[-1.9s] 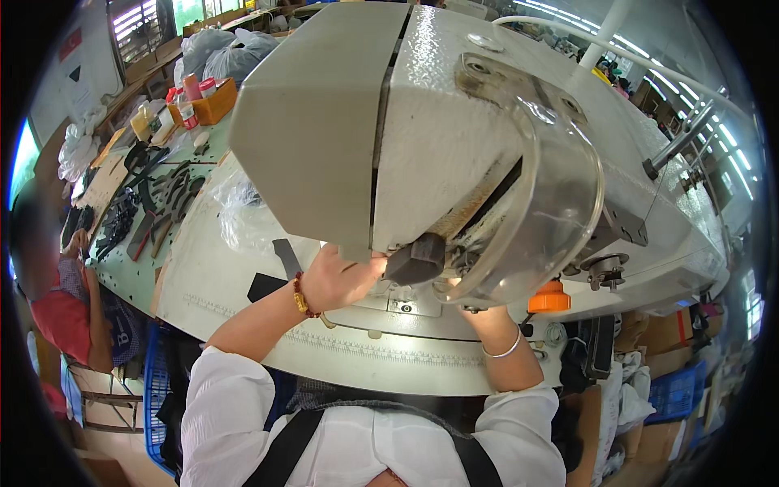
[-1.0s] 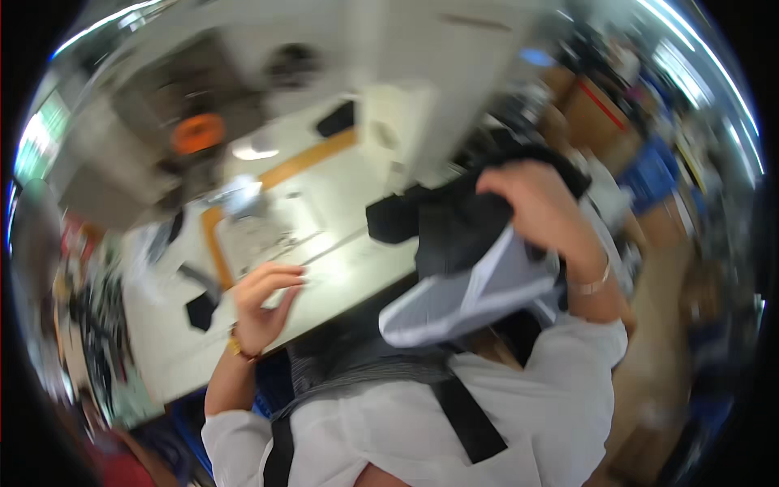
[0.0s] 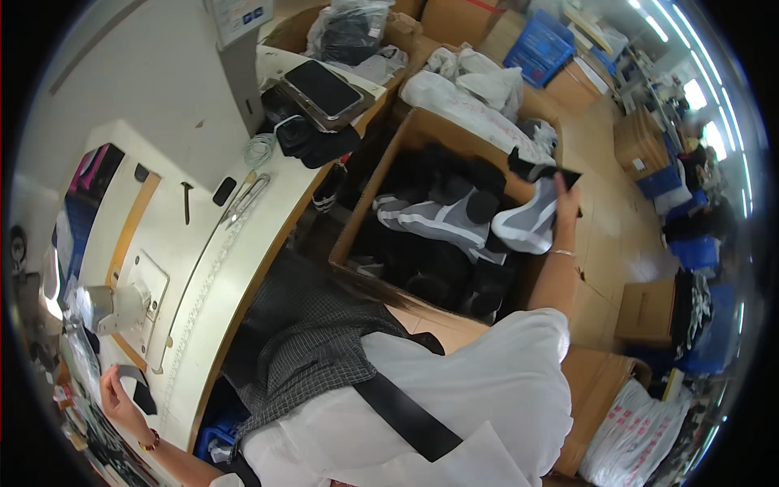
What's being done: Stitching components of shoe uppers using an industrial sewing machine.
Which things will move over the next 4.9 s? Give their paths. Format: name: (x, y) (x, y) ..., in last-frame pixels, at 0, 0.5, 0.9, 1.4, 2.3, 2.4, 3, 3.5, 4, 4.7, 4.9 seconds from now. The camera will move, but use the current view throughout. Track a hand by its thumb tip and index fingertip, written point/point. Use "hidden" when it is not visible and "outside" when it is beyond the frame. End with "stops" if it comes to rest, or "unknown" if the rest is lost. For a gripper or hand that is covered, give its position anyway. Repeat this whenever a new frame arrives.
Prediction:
grey and black shoe upper: (533, 207) (441, 199) hidden hidden hidden hidden hidden hidden hidden hidden hidden
grey and black shoe upper: hidden hidden outside (312, 482) (215, 284) (198, 303) (155, 328) (156, 320) (143, 345) (130, 336) (142, 341)
grey fabric strip: (131, 375) (131, 375) (131, 375) (131, 375) (131, 375) (131, 375) (131, 375) (131, 375) (134, 377) (154, 368) (174, 384)
black pentagonal patch: (144, 398) (144, 398) (144, 398) (144, 398) (144, 398) (144, 398) (144, 398) (144, 398) (141, 400) (116, 339) (111, 325)
left hand: (113, 374)/(115, 369) (145, 442)/(145, 441) outside outside (161, 383)/(131, 371) (160, 365)/(143, 354) (113, 320)/(122, 306) (143, 367)/(137, 354) (142, 398)/(128, 385) (117, 344)/(101, 321) (124, 344)/(106, 322)
right hand: (552, 172)/(560, 173) (471, 190)/(477, 176) (309, 311)/(272, 318) (248, 412)/(225, 421) (229, 272)/(204, 245) (244, 269)/(218, 243) (121, 301)/(103, 301) (110, 279)/(98, 280) (155, 379)/(135, 372) (213, 420)/(179, 422) (122, 316)/(106, 307)

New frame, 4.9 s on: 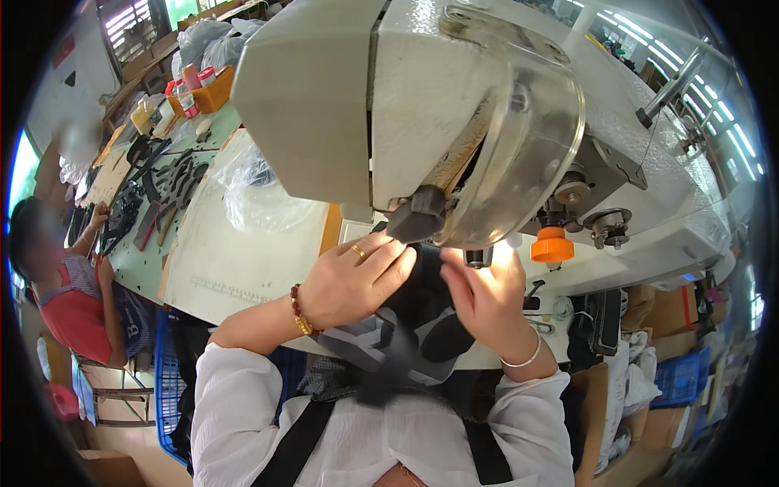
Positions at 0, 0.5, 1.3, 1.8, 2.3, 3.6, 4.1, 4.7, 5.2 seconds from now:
grey and black shoe upper: (420, 314) (423, 338) (427, 337) (429, 337) (425, 338) (425, 335) (412, 329) (419, 326) (432, 322)
grey fabric strip: (392, 363) (423, 318) (406, 311) (400, 311) (399, 306) (410, 296) (410, 280) (358, 302) (377, 329)
black pentagonal patch: (408, 262) (387, 282) (385, 289) (395, 283) (396, 279) hidden hidden (367, 229) (363, 240)
left hand: (386, 279)/(409, 254) (391, 273)/(398, 267) (382, 271)/(394, 262) (376, 266)/(394, 255) (380, 262)/(383, 257) (388, 263)/(385, 262) (386, 263)/(383, 259) (370, 269)/(388, 248) (384, 298)/(389, 289)
right hand: (435, 283)/(441, 263) (438, 296)/(441, 281) (431, 286)/(438, 276) (434, 290)/(441, 282) (438, 305)/(441, 293) (446, 277)/(447, 273) (435, 289)/(441, 264) (434, 270)/(437, 254) (435, 262)/(441, 253)

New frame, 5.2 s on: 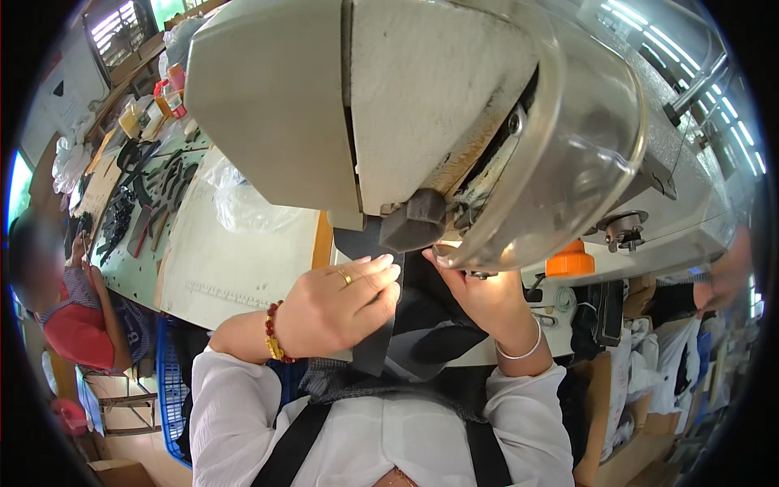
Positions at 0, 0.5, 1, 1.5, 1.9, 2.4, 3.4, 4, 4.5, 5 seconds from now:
grey and black shoe upper: (432, 323) (418, 320) (401, 315) (405, 316) (415, 299) (488, 279) (490, 272) (495, 291) (487, 296) (430, 305)
grey fabric strip: (375, 335) (381, 308) (349, 287) (369, 311) (370, 287) (366, 266) (382, 267) (356, 281) (369, 300) (385, 290)
left hand: (381, 301)/(386, 291) (379, 271)/(385, 268) (354, 263)/(371, 237) (373, 277)/(385, 264) (361, 253)/(384, 239) (387, 280)/(410, 272) (385, 249)/(374, 239) (362, 252)/(375, 234) (361, 268)/(379, 255) (362, 262)/(381, 239)
right hand: (433, 259)/(440, 250) (453, 250)/(443, 237) (433, 277)/(421, 254) (426, 272)/(421, 250) (424, 255)/(440, 243) (420, 290)/(417, 265) (417, 286)/(411, 258) (416, 284)/(411, 269) (418, 280)/(413, 264) (433, 271)/(414, 236)

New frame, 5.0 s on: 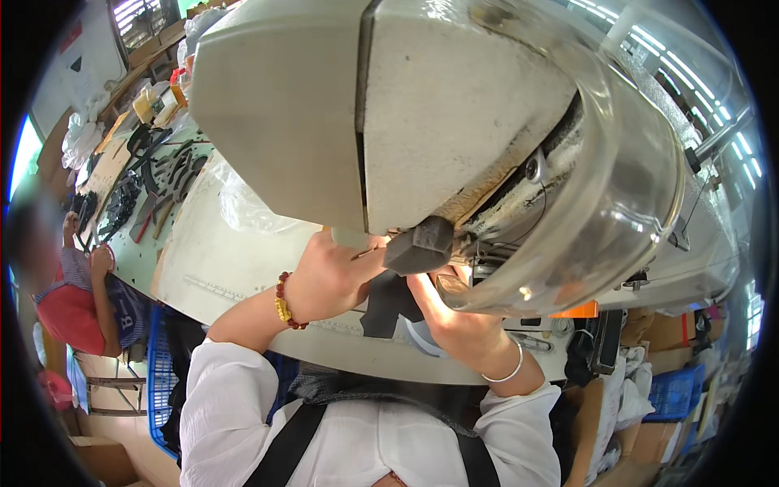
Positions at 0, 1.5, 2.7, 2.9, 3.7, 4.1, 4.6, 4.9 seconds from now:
grey and black shoe upper: (428, 323) (438, 307) (421, 307) (423, 305) (423, 315) (416, 314) stops
grey fabric strip: (385, 304) (396, 277) (324, 245) (358, 294) (370, 299) (356, 292) (370, 306) (369, 305)
left hand: (364, 274)/(385, 253) (397, 258)/(391, 238) (379, 245)/(383, 235) (367, 270)/(382, 251) (367, 271)/(383, 256) (376, 267)/(384, 259) (368, 272)/(388, 264) (367, 276)/(381, 266)
right hand: (434, 289)/(419, 253) (433, 287)/(417, 250) (455, 259)/(416, 238) (449, 271)/(412, 250) (423, 279)/(411, 252) (439, 288)/(411, 265) (425, 296)/(417, 280) (431, 306)/(423, 267)

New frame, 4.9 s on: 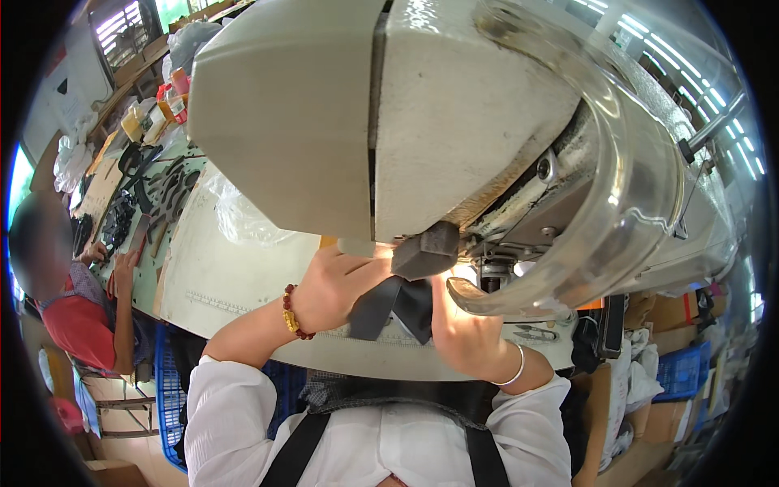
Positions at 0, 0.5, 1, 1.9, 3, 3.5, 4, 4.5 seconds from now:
grey and black shoe upper: (417, 312) (415, 317) (421, 313) (423, 310) (425, 305) (429, 311) stops
grey fabric strip: (374, 309) (378, 311) (398, 320) (376, 311) (390, 322) (360, 286) (369, 307) (390, 314)
left hand: (370, 280)/(383, 270) (369, 270)/(389, 259) (392, 279)/(395, 276) (378, 282)/(391, 270) (383, 286)/(396, 276) (378, 269)/(388, 255) (367, 275)/(390, 259) (387, 286)/(390, 279)
right hand: (435, 306)/(424, 267) (435, 303)/(414, 264) (467, 282)/(454, 276) (433, 293)/(435, 290) (445, 275)/(435, 265) (455, 280)/(433, 272) (481, 278)/(454, 268) (474, 278)/(454, 270)

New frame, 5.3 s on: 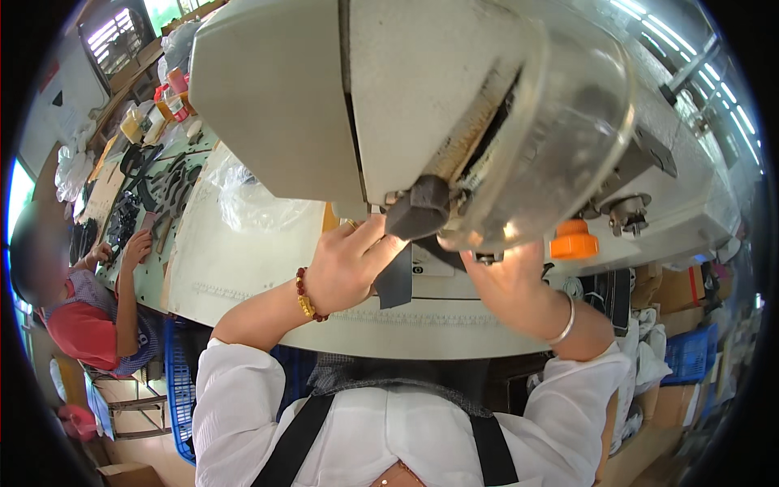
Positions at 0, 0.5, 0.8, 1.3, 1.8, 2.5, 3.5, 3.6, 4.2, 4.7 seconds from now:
grey and black shoe upper: (444, 252) (428, 261) (421, 269) (421, 275) (424, 286) (429, 274) hidden hidden (418, 265) (414, 265)
grey fabric strip: (394, 278) (372, 260) (370, 262) (388, 290) (388, 297) (388, 299) hidden hidden hidden hidden
left hand: (380, 254)/(397, 237) (388, 246)/(397, 227) (391, 246)/(397, 232) (373, 264)/(389, 260) (386, 272)/(393, 266) (392, 269)/(395, 267) (387, 264)/(391, 250) (384, 263)/(390, 250) (383, 258)/(393, 250) (390, 262)/(399, 255)
right hand: (469, 243)/(464, 233) (439, 253)/(429, 247) (416, 287)/(414, 286) (419, 299)/(413, 299) (440, 273)/(425, 251) (456, 260)/(448, 226) (456, 253)/(449, 230) (455, 253)/(449, 231) (435, 269)/(429, 263) (432, 267)/(430, 263)

